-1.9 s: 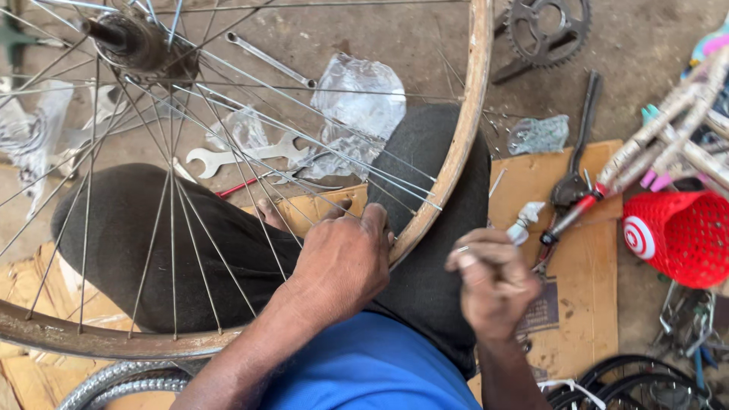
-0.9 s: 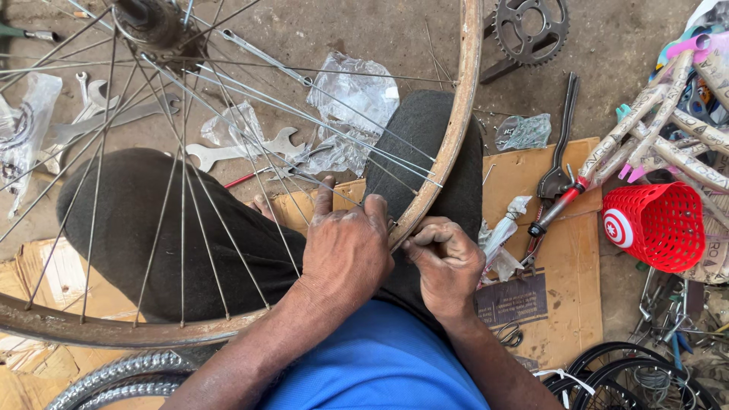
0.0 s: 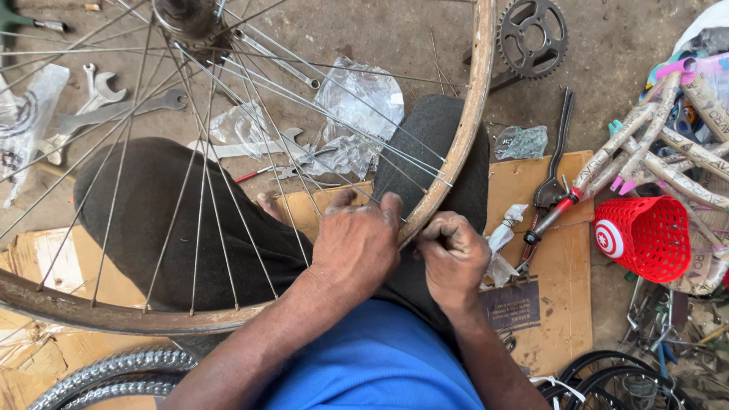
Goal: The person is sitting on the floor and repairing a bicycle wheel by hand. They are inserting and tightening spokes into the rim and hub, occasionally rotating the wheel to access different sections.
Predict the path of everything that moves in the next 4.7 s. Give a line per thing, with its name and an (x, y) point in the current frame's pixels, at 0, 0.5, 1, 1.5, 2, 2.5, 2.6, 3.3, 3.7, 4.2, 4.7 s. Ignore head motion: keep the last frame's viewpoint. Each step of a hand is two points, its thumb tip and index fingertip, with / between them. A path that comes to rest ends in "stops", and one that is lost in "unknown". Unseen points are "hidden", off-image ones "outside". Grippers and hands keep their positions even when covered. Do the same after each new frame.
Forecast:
spoked bicycle wheel with rusty rim: (198, 28) (219, 50) (217, 50) (215, 42) (209, 42) (211, 41) (208, 39) (207, 37) (207, 36) (207, 35) (201, 30)
left hand: (386, 220)/(385, 210) (411, 228)/(391, 226) (407, 224)/(388, 229) (404, 228)/(390, 221) (401, 228)/(386, 222) (408, 226)/(390, 226) (407, 228)/(389, 223) (405, 229)/(388, 224) (397, 230)/(386, 219) (394, 234)/(382, 221) (393, 238)/(380, 224)
right hand: (422, 232)/(430, 233) (409, 243)/(416, 231) (408, 240)/(419, 231) (413, 235)/(426, 231) (412, 238)/(423, 232) (412, 239)/(424, 235) (411, 238)/(422, 235) (411, 238)/(421, 232) (408, 238)/(419, 234) (404, 241)/(412, 237) (406, 238)/(409, 236)

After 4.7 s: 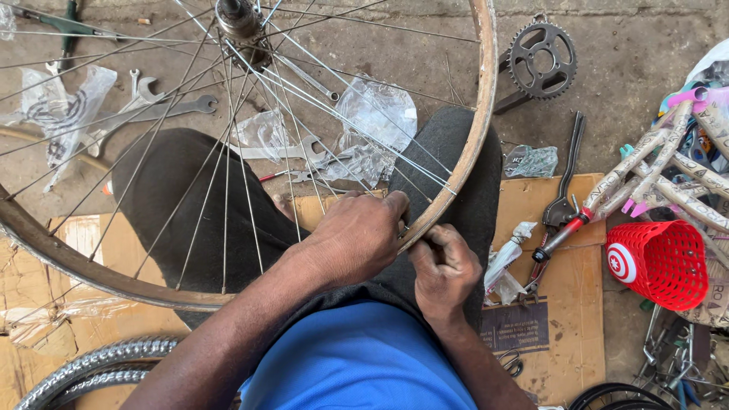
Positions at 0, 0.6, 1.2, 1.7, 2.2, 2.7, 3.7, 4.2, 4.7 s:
spoked bicycle wheel with rusty rim: (244, 34) (263, 17) (273, 31) (272, 26) (267, 37) (267, 19) (260, 24) (258, 24) (265, 26)
left hand: (402, 234)/(390, 221) (407, 217)/(397, 217) (413, 224)/(404, 221) (405, 225)/(399, 219) (406, 223)/(400, 222) (412, 216)/(405, 215) (400, 231)/(400, 214) (411, 233)/(404, 209) (423, 220)/(405, 213)
right hand: (415, 238)/(418, 236) (417, 233)/(425, 227) (493, 172)/(498, 172) (506, 165)/(510, 157) (507, 146)/(516, 146) (450, 247)/(457, 237) (423, 242)/(435, 243) (425, 233)/(430, 224) (426, 232)/(437, 227)

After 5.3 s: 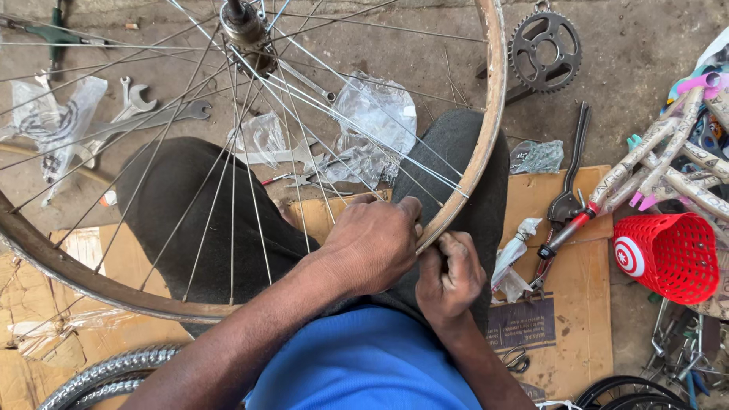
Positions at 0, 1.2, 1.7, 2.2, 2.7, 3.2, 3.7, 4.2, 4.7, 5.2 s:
spoked bicycle wheel with rusty rim: (248, 39) (254, 24) (267, 32) (247, 23) (251, 24) (254, 19) (254, 19) (249, 30) (253, 35) (253, 43)
left hand: (420, 232)/(407, 226) (410, 219)/(399, 214) (415, 218)/(403, 217) (416, 222)/(405, 219) (418, 226)/(405, 217) (417, 224)/(405, 216) (419, 217)/(405, 216) (427, 217)/(402, 223) (426, 218)/(402, 221) (417, 231)/(398, 238)
right hand: (426, 239)/(436, 238) (425, 236)/(435, 231) (429, 233)/(437, 229) (425, 234)/(437, 231) (423, 235)/(433, 232) (423, 233)/(435, 231) (430, 234)/(437, 232) (446, 160)/(459, 141) (393, 129)/(404, 123) (393, 144)/(396, 115)

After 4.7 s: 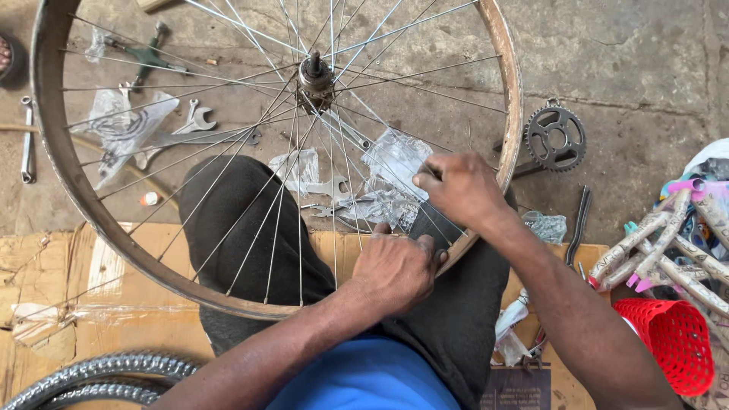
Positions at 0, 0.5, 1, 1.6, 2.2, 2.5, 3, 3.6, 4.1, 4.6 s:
spoked bicycle wheel with rusty rim: (317, 84) (316, 90) (336, 92) (351, 96) (347, 100) (338, 105) (327, 99) (334, 96) (372, 99) (408, 111)
left hand: (443, 256)/(419, 257) (435, 266)/(415, 271) (403, 303)/(392, 290) (400, 308)/(393, 299) (397, 306)/(383, 304) (395, 315)/(376, 308) (367, 305)/(369, 292) (381, 300)/(371, 293) (439, 241)/(458, 213) (471, 243)/(463, 233)
right hand: (420, 174)/(430, 171) (419, 187)/(424, 163) (419, 247)/(428, 233) (415, 267)/(419, 263) (398, 234)/(409, 222) (416, 255)/(410, 230) (425, 238)/(419, 210) (418, 233)/(413, 222) (457, 234)/(455, 223) (491, 196)/(502, 192)

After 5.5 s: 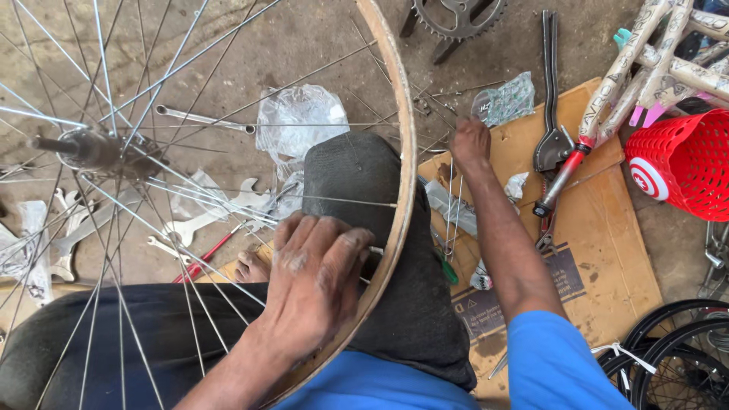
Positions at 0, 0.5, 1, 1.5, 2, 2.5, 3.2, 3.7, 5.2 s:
spoked bicycle wheel with rusty rim: (114, 155) (104, 169) (110, 155) (99, 161) (99, 158) (82, 179) (82, 167) (75, 176) (81, 177)
small metal spoke nipple: hidden hidden (419, 239) (402, 245) (398, 240) (388, 267) (389, 250) (379, 249) (382, 249)
left hand: (362, 253)/(370, 235) (359, 246)/(360, 236) (373, 255)/(371, 244) (370, 257)/(367, 243) (367, 254)/(366, 245) (362, 257)/(362, 249) stops
right hand: (456, 132)/(459, 126) (490, 183)/(488, 171) (425, 245)/(442, 215) (407, 252)/(422, 225) (409, 236)/(402, 210) (399, 261)/(394, 250) (403, 242)/(400, 221) (380, 233)/(383, 215) (386, 250)/(398, 248)

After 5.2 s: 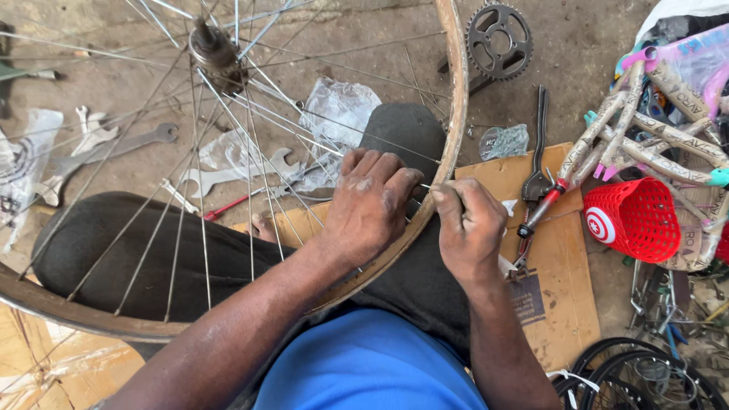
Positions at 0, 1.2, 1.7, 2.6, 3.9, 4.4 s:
spoked bicycle wheel with rusty rim: (218, 61) (198, 100) (190, 98) (186, 95) (197, 98) (194, 97)
small metal spoke nipple: (431, 187) (397, 250) (397, 249) (445, 242) hidden hidden
left hand: (407, 191)/(418, 177) (374, 256)/(383, 234) (375, 255)/(383, 238) (373, 250)/(376, 237) (390, 234)/(382, 227) (399, 242)/(397, 227)
right hand: (436, 186)/(443, 189) (399, 260)/(405, 250) (403, 255)/(410, 252) (440, 247)/(447, 241) (414, 251)/(429, 250) (416, 241)/(428, 239)

